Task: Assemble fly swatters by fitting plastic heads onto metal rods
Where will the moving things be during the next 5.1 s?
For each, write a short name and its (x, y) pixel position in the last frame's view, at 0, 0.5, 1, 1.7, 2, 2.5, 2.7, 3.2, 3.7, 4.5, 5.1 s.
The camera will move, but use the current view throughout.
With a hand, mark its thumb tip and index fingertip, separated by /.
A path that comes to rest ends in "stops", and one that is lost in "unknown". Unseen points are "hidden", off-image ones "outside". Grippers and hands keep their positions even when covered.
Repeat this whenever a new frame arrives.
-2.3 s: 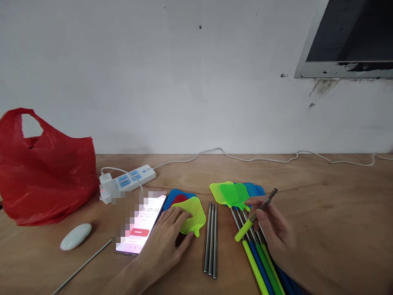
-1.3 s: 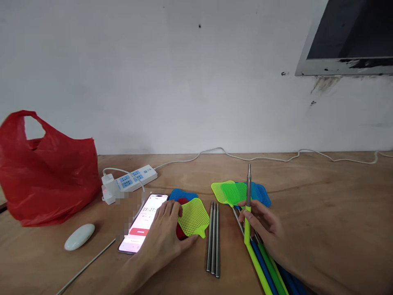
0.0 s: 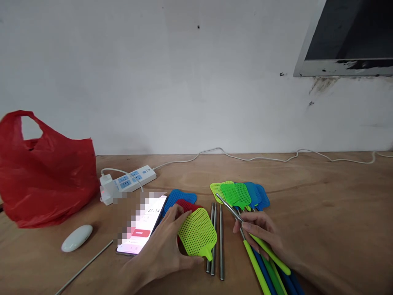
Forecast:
lime green swatter head: (198, 233) (197, 220) (191, 212) (187, 207) (186, 206) (188, 208) (188, 208) (188, 210) (189, 212) (193, 204) (223, 176)
metal rod with lime green handle: (252, 234) (253, 232) (254, 247) (254, 246) (253, 246) (254, 247) (254, 248) (256, 251) (259, 255) (260, 253) (261, 234)
left hand: (200, 261)/(195, 213) (200, 241)/(191, 205) (196, 228)/(183, 202) (194, 220)/(180, 196) (192, 221)/(176, 191) (191, 221)/(180, 195) (191, 221)/(179, 196) (187, 214)/(180, 198) (187, 214)/(181, 198) (184, 211)/(180, 193) (185, 224)/(180, 233)
right hand: (242, 220)/(234, 232) (239, 214)/(225, 203) (239, 241)/(218, 230) (238, 238)/(220, 232) (235, 234)/(220, 228) (234, 237)/(217, 230) (234, 239)/(215, 228) (232, 239)/(219, 232) (233, 240)/(219, 232) (230, 233)/(220, 230) (242, 210)/(237, 214)

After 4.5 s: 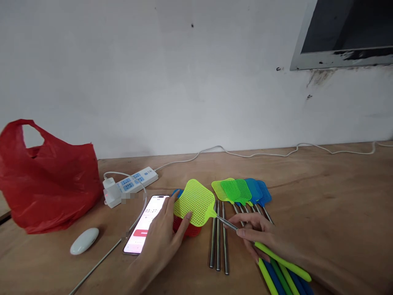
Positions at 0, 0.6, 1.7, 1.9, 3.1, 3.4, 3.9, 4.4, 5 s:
lime green swatter head: (195, 202) (223, 174) (241, 189) stops
metal rod with lime green handle: (262, 247) (263, 229) (269, 247) (279, 275) stops
red handle grip: hidden hidden (170, 268) (175, 270) (171, 281) (182, 257) hidden hidden (195, 241)
metal rod: (225, 238) (225, 238) (225, 238) (225, 238) (245, 249) (246, 248) (246, 249) (245, 232) (240, 214)
left hand: (187, 210)/(182, 192) (189, 223)/(184, 232) (186, 226)/(183, 233) (183, 232)/(182, 239) (190, 241)/(188, 250) (188, 248)/(186, 255) (196, 241)/(194, 255) (197, 241)/(196, 257) (204, 244)/(200, 246)
right hand: (233, 229)/(223, 227) (244, 206)/(239, 210) (243, 222)/(238, 227) (242, 238)/(227, 236) (243, 243)/(240, 244) (241, 241)/(239, 243) (242, 240)/(238, 242) (240, 220)/(240, 218) (249, 196)/(244, 207)

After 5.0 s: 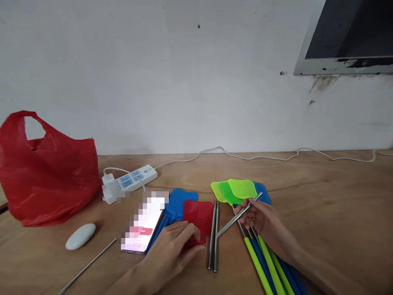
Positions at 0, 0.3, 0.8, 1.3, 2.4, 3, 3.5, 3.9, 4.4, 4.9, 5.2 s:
red swatter head: (198, 216) (198, 216) (198, 216) (198, 216) (198, 216) (198, 216) (199, 218) (198, 223) (198, 225) stops
red handle grip: (193, 241) (193, 243) (192, 243) (197, 244) (207, 243) (247, 243) (247, 238) (248, 244) (253, 246) stops
metal rod: (239, 215) (234, 219) (233, 223) (233, 223) (234, 232) (257, 208) (253, 207) (239, 204) stops
left hand: (202, 244)/(198, 247) (205, 244)/(204, 243) (201, 244)/(203, 244) (209, 246)/(205, 248) (210, 248)/(206, 249) (199, 234)/(201, 228) (195, 239)/(199, 229) (195, 237)/(196, 230) (184, 255)/(192, 241) (187, 256)/(189, 246) (189, 253)/(188, 244)
right hand: (249, 198)/(243, 208) (246, 206)/(237, 213) (246, 212)/(236, 217) (242, 214)/(233, 216) (236, 234)/(228, 228) (257, 198)/(253, 206) (244, 215)/(242, 220) (238, 217)/(232, 221) (236, 216)/(234, 224) (236, 217)/(237, 227) (237, 216)/(239, 229)

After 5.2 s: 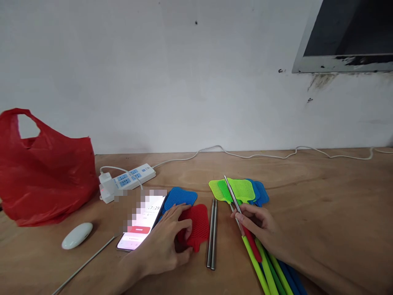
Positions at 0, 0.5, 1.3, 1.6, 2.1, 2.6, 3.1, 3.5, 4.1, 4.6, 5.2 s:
red swatter head: (194, 225) (194, 225) (195, 227) (195, 220) (190, 213) (188, 210) (185, 207) (185, 207) (188, 210) (221, 167) (272, 193)
red handle grip: (253, 245) (253, 246) (256, 242) (269, 244) (281, 263) (284, 271) (282, 270) (280, 269) (279, 273) (267, 255) (208, 240)
metal rod: (235, 202) (235, 203) (244, 199) (241, 200) (233, 226) (232, 241) (229, 237) (229, 234) (229, 237) (244, 208) (232, 221)
left hand: (187, 251)/(185, 243) (190, 248)/(186, 238) (193, 252)/(196, 221) (197, 244)/(195, 215) (196, 229)/(189, 207) (195, 224)/(186, 207) (186, 208)/(180, 196) (182, 203)/(181, 187) (183, 206)/(182, 188) (178, 202)/(179, 194) (207, 252)/(206, 244)
right hand: (235, 214)/(236, 227) (234, 214)/(236, 227) (241, 205)/(233, 201) (242, 202)/(231, 205) (236, 231)/(222, 214) (236, 250)/(221, 233) (235, 246)/(222, 230) (234, 245)/(219, 230) (233, 248)/(220, 229) (240, 205)/(235, 203) (242, 202)/(232, 214)

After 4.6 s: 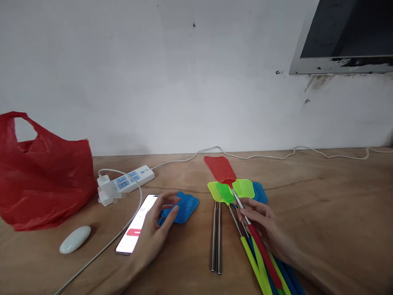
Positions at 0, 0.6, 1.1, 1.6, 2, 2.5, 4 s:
red swatter head: (220, 169) (270, 195) (275, 193) (276, 192) (286, 192) (266, 204) (263, 190)
red handle grip: (265, 256) (207, 242) (202, 235) (196, 231) (194, 233) (189, 248) (191, 249)
metal rod: (243, 210) (231, 222) (231, 216) (227, 219) (233, 208) (219, 230) (224, 227)
left hand: (177, 204)/(178, 196) (206, 254)/(206, 246) (200, 240)/(194, 255) (198, 237)/(196, 246) (197, 239)/(192, 248) (202, 247)/(197, 258) (207, 244)/(194, 260)
right hand: (239, 207)/(234, 204) (240, 203)/(231, 216) (251, 196)/(242, 204) (249, 197)/(244, 205) (256, 192)/(253, 199) (236, 215)/(228, 221) (245, 202)/(237, 207)

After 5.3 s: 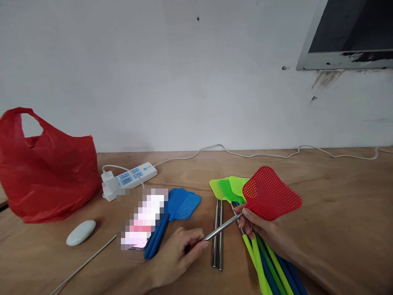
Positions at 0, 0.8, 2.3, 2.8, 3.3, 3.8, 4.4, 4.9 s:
red swatter head: (270, 194) (267, 202) (267, 185) (242, 176) (239, 184) stops
red handle grip: (193, 245) (193, 247) (210, 253) (277, 259) (274, 258) (277, 266) stops
metal rod: (222, 227) (220, 231) (232, 223) (258, 219) (252, 212) hidden hidden hidden
metal rod: (221, 237) (221, 237) (221, 237) (221, 237) (221, 237) (221, 237) (232, 251) (221, 235)
blue handle grip: (158, 237) (158, 237) (158, 237) (158, 237) (158, 237) (169, 235) (180, 233) (185, 224)
left hand: (209, 243)/(193, 256) (209, 245)/(193, 257) (210, 246)/(212, 253) (199, 233)/(204, 225) (203, 243)/(204, 217) (169, 223)/(169, 227) (185, 237)/(189, 234) (195, 231)/(200, 228)
right hand: (244, 209)/(236, 213) (245, 209)/(227, 221) (244, 206)/(239, 214) (245, 195)/(254, 191) (246, 205)/(245, 193) (235, 218)/(226, 215) (231, 235)/(222, 232) (235, 215)/(224, 214)

